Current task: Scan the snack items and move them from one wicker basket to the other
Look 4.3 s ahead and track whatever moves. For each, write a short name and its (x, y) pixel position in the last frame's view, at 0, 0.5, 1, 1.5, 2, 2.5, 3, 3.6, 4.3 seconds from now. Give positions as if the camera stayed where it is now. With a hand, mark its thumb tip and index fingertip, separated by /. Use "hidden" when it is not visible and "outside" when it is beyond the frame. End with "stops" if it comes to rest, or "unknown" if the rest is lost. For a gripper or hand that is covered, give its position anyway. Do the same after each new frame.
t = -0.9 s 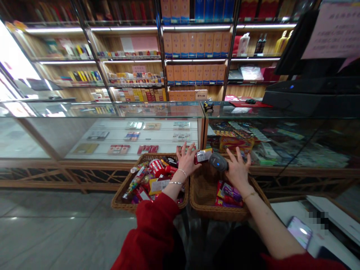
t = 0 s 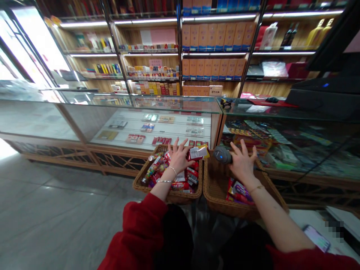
gray barcode scanner: (223, 155) (217, 156) (213, 158) (218, 159) (225, 159) (238, 162) (246, 164) (248, 166) (250, 164)
dark red and yellow snack packet: (198, 153) (184, 159) (182, 178) stops
left hand: (193, 162)/(193, 147) (178, 169)/(177, 154) (176, 181)/(177, 158) (187, 173)/(183, 152) (204, 175)/(201, 150) (220, 177)/(218, 151) (230, 180)/(228, 155) (242, 186)/(230, 167) (255, 198)/(242, 180)
right hand: (231, 161)/(227, 156) (224, 161)/(221, 157) (220, 161)/(218, 159) (225, 163)/(223, 159) (234, 164)/(230, 160) (247, 168)/(243, 163) (257, 170)/(253, 167) (257, 169)/(255, 165) (259, 166)/(255, 164)

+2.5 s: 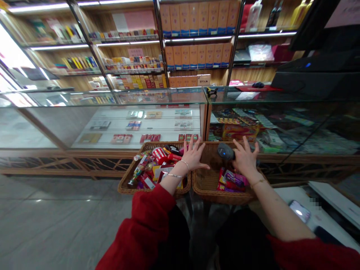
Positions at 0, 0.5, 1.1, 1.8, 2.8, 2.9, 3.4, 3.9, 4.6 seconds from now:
gray barcode scanner: (226, 152) (235, 154) (236, 155) (238, 153) (238, 153) (238, 153) (237, 153) (226, 153) (220, 156)
purple snack packet: (234, 178) (234, 178) (234, 178) (234, 178) (229, 177) (227, 174) (212, 156) (205, 152) (205, 152)
left hand: (210, 170)/(206, 144) (219, 171)/(216, 147) (231, 175)/(219, 158) (245, 185)/(232, 169) (227, 184)/(229, 168) (224, 182)/(227, 164) (214, 169)/(215, 146) (208, 163)/(207, 141) (204, 157)/(208, 141)
right hand: (235, 158)/(231, 153) (245, 158)/(241, 155) (244, 158)/(243, 154) (246, 154)/(243, 153) (247, 155)/(243, 153) (247, 155)/(243, 152) (246, 157)/(243, 154) (237, 157)/(231, 152) (230, 160)/(223, 155)

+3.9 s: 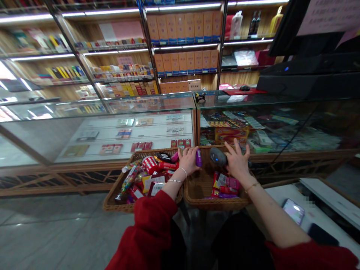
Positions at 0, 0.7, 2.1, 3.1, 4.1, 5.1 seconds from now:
gray barcode scanner: (218, 157) (212, 162) (212, 162) (205, 159) (202, 161) (208, 158)
purple snack packet: (198, 157) (198, 158) (197, 157) (180, 155) (177, 170) (177, 170)
left hand: (201, 170)/(199, 147) (197, 164)/(200, 147) (197, 164)/(199, 147) (182, 166)/(179, 144) (178, 174)/(167, 148) (194, 174)/(185, 145)
right hand: (229, 162)/(223, 156) (222, 165)/(216, 161) (223, 165)/(216, 160) (216, 164)/(208, 157) (213, 164)/(205, 158) (219, 163)/(211, 156)

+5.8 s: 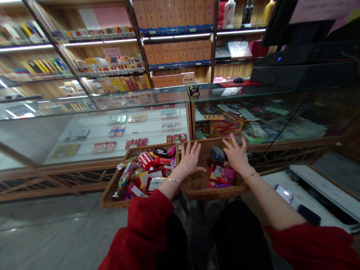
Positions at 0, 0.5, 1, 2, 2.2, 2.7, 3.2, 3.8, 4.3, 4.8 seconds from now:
gray barcode scanner: (218, 154) (221, 154) (221, 152) (220, 151) (219, 152) (209, 151) (207, 155) stops
red candy stick pack: (212, 172) (212, 172) (212, 172) (214, 168) (205, 161) (194, 148) stops
left hand: (206, 171)/(201, 145) (211, 170)/(208, 154) (219, 181)/(217, 178) (210, 167)/(209, 166) (203, 163)/(201, 160) (190, 153)/(189, 148) (187, 152)/(186, 146) stops
right hand: (227, 154)/(224, 152) (229, 151)/(226, 151) (228, 151)/(226, 150) (229, 150)/(226, 150) (228, 152)/(225, 150) (220, 155)/(214, 149) (218, 158)/(211, 154) stops

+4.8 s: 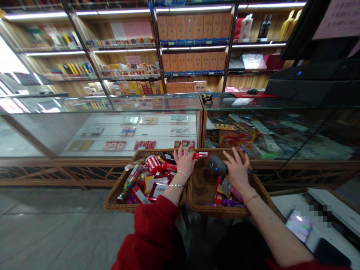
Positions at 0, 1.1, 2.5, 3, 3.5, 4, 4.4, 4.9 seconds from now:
gray barcode scanner: (217, 166) (218, 163) (200, 162) (201, 162) (215, 159) (227, 160) (229, 164) (228, 164)
red candy stick pack: (200, 155) (202, 156) (158, 167) (158, 170) hidden hidden hidden hidden
left hand: (195, 159)/(196, 154) (197, 161)/(198, 156) (151, 171)/(153, 163) (155, 165)/(149, 153) (186, 161)/(179, 146) (218, 167)/(211, 147) (222, 178)/(213, 161) (229, 192)/(219, 175)
right hand: (228, 169)/(221, 164) (230, 167)/(223, 161) (211, 166)/(204, 161) (212, 165)/(205, 160) (225, 163)/(220, 157) (237, 160)/(234, 158) stops

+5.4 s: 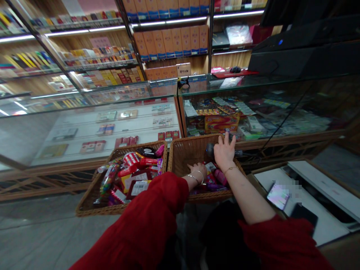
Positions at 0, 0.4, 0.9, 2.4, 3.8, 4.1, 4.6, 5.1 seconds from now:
gray barcode scanner: (211, 151) (211, 150) (207, 146) (197, 152) (195, 149) (192, 149) stops
dark red and yellow snack packet: (209, 169) (205, 165) (183, 148) (179, 145) (174, 145) (163, 148) (133, 155) (132, 162)
left hand: (205, 175)/(204, 167) (201, 169)/(202, 162) (178, 156)/(180, 141) (173, 154)/(175, 139) (170, 154)/(170, 140) (158, 158)/(158, 145) (133, 165)/(124, 154) (142, 164)/(118, 153)
right hand: (217, 147)/(217, 146) (219, 147)/(217, 145) (217, 150)/(213, 145) (206, 154)/(201, 151) (204, 153)/(198, 147) (202, 154)/(196, 148) (198, 154)/(193, 148) (201, 154)/(196, 148)

